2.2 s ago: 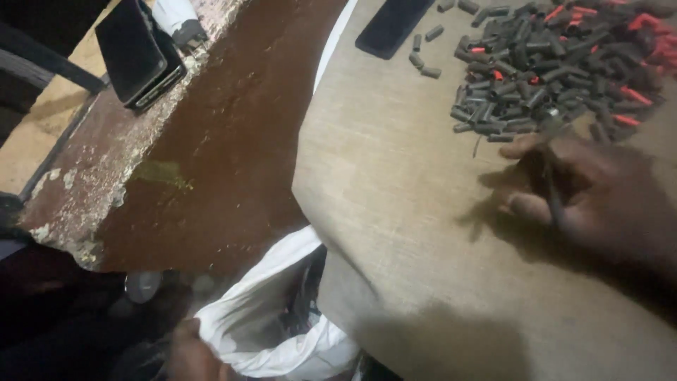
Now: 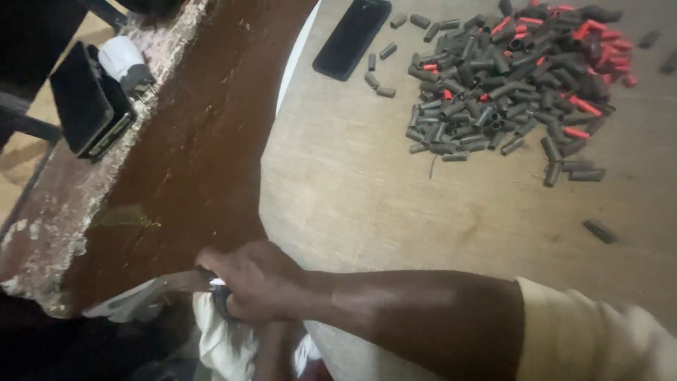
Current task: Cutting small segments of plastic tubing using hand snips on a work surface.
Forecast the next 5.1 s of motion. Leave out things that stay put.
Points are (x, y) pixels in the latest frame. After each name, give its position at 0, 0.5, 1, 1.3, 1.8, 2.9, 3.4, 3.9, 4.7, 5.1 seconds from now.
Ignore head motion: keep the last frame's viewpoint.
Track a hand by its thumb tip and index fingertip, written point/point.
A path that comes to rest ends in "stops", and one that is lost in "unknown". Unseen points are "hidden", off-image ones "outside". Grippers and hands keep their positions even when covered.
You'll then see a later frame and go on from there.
metal hand snips with black handles: (190, 284) (190, 292) (203, 275) (208, 207) (443, 147) outside outside outside (657, 99) (655, 97)
long red plastic tube: hidden hidden hidden (251, 268) (373, 193) (399, 119) (402, 121) (419, 112) (422, 128) (428, 116)
white bag: (245, 341) (255, 319) (258, 327) outside outside hidden hidden hidden hidden hidden
right hand: (234, 302)/(208, 279) (234, 302)/(207, 280) (237, 294)/(217, 277) (228, 242)/(226, 218) (391, 195)/(418, 180) outside/(646, 31) outside/(639, 123) outside (618, 178)/(652, 138) (602, 175)/(656, 140)

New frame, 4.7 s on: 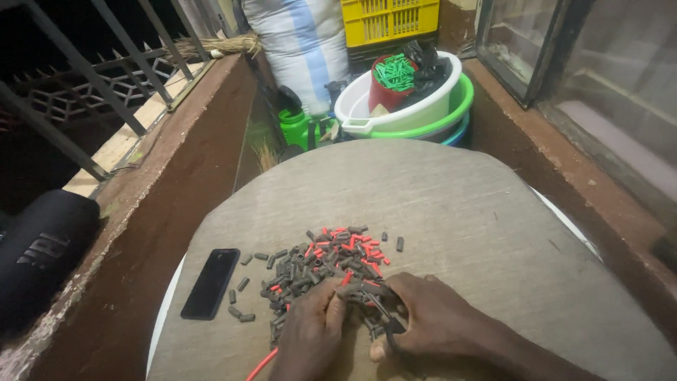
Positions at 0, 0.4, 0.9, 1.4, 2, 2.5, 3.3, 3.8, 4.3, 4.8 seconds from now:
long red plastic tube: (271, 356) (270, 349) (267, 351) (270, 352) (267, 354) (266, 353) (260, 354) (266, 348) (254, 361) (266, 358)
left hand: (344, 289)/(356, 283) (349, 300)/(356, 309) (341, 299)/(342, 314) (341, 302)/(343, 319) (348, 306)/(352, 323) (350, 301)/(347, 327) (353, 308)/(336, 337) (350, 304)/(345, 330) (341, 312)/(361, 318) (354, 313)/(355, 325)
right hand: (372, 353)/(387, 315) (365, 354)/(386, 318) (376, 346)/(389, 323) (360, 346)/(387, 318) (365, 366)/(384, 318) (379, 332)/(385, 315) (376, 355)/(387, 328) (376, 334)/(389, 318) (390, 334)/(401, 324) (378, 359)/(395, 310)

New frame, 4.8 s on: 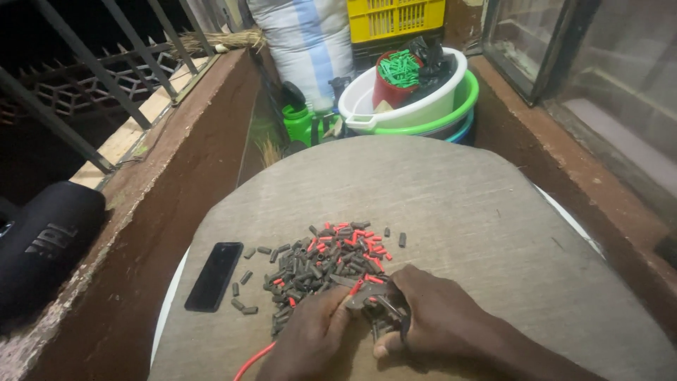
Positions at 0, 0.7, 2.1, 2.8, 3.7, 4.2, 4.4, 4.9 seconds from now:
metal hand snips with black handles: (379, 300) (371, 297) (383, 290) (383, 301) (368, 317) (388, 286) stops
long red plastic tube: (269, 348) (267, 349) (252, 354) (262, 361) (255, 353) (257, 350) (246, 349) (144, 346)
left hand: (356, 306)/(357, 318) (350, 297)/(349, 320) (336, 302)/(352, 307) (355, 306)/(357, 320) (343, 297)/(345, 324) (348, 302)/(345, 318) (324, 294)/(330, 300) (193, 265)/(200, 252)
right hand: (379, 351)/(397, 303) (384, 327)/(391, 322) (387, 339)/(410, 314) (390, 358)/(394, 316) (376, 357)/(386, 333) (383, 329)/(386, 320) (382, 320)/(387, 310) (378, 317)/(380, 310)

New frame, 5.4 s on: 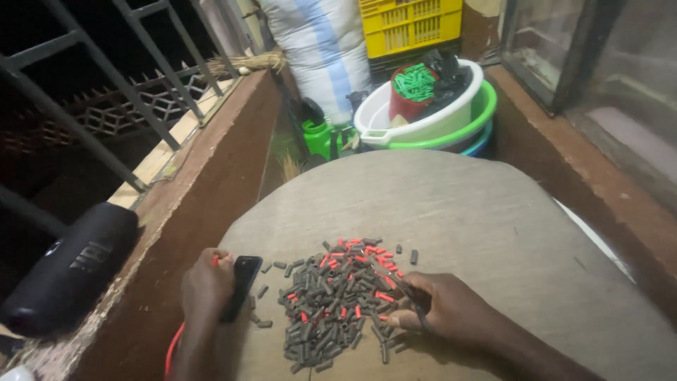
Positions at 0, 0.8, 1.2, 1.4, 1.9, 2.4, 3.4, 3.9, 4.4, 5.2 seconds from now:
metal hand snips with black handles: (402, 288) (397, 304) (378, 312) (372, 316) (371, 320) (370, 327) (372, 331) (371, 325) (377, 340) (374, 331)
long red plastic tube: (177, 338) (265, 377) (279, 373) (274, 376) (269, 367) (267, 362) (269, 359) stops
left hand: (229, 258)/(233, 262) (333, 316)/(342, 307) (361, 320)/(358, 325) (347, 318)/(348, 322) (346, 318)/(341, 335) (351, 326)/(331, 350) (355, 324)/(332, 351) (354, 322)/(337, 351) (358, 332)/(352, 367) (356, 326)/(357, 359)
right hand: (386, 313)/(397, 317) (406, 343)/(413, 338) (375, 362)/(391, 343) (366, 371)/(384, 337) (363, 366)/(388, 343) outside/(379, 340) outside/(383, 344) (380, 352)/(393, 341) (383, 358)/(396, 358) (387, 360)/(397, 346)

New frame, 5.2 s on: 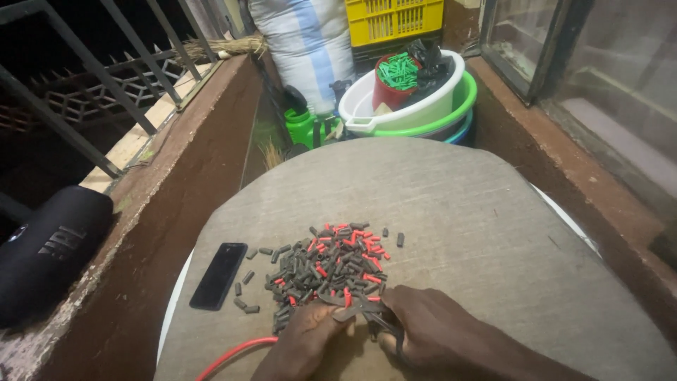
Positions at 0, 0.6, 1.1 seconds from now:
metal hand snips with black handles: (368, 310) (377, 306) (381, 289)
left hand: (350, 306)/(351, 338) (334, 312)/(354, 315) (333, 298)/(347, 307)
right hand: (381, 337)/(390, 324) (388, 336)/(402, 329) (376, 343)/(400, 308)

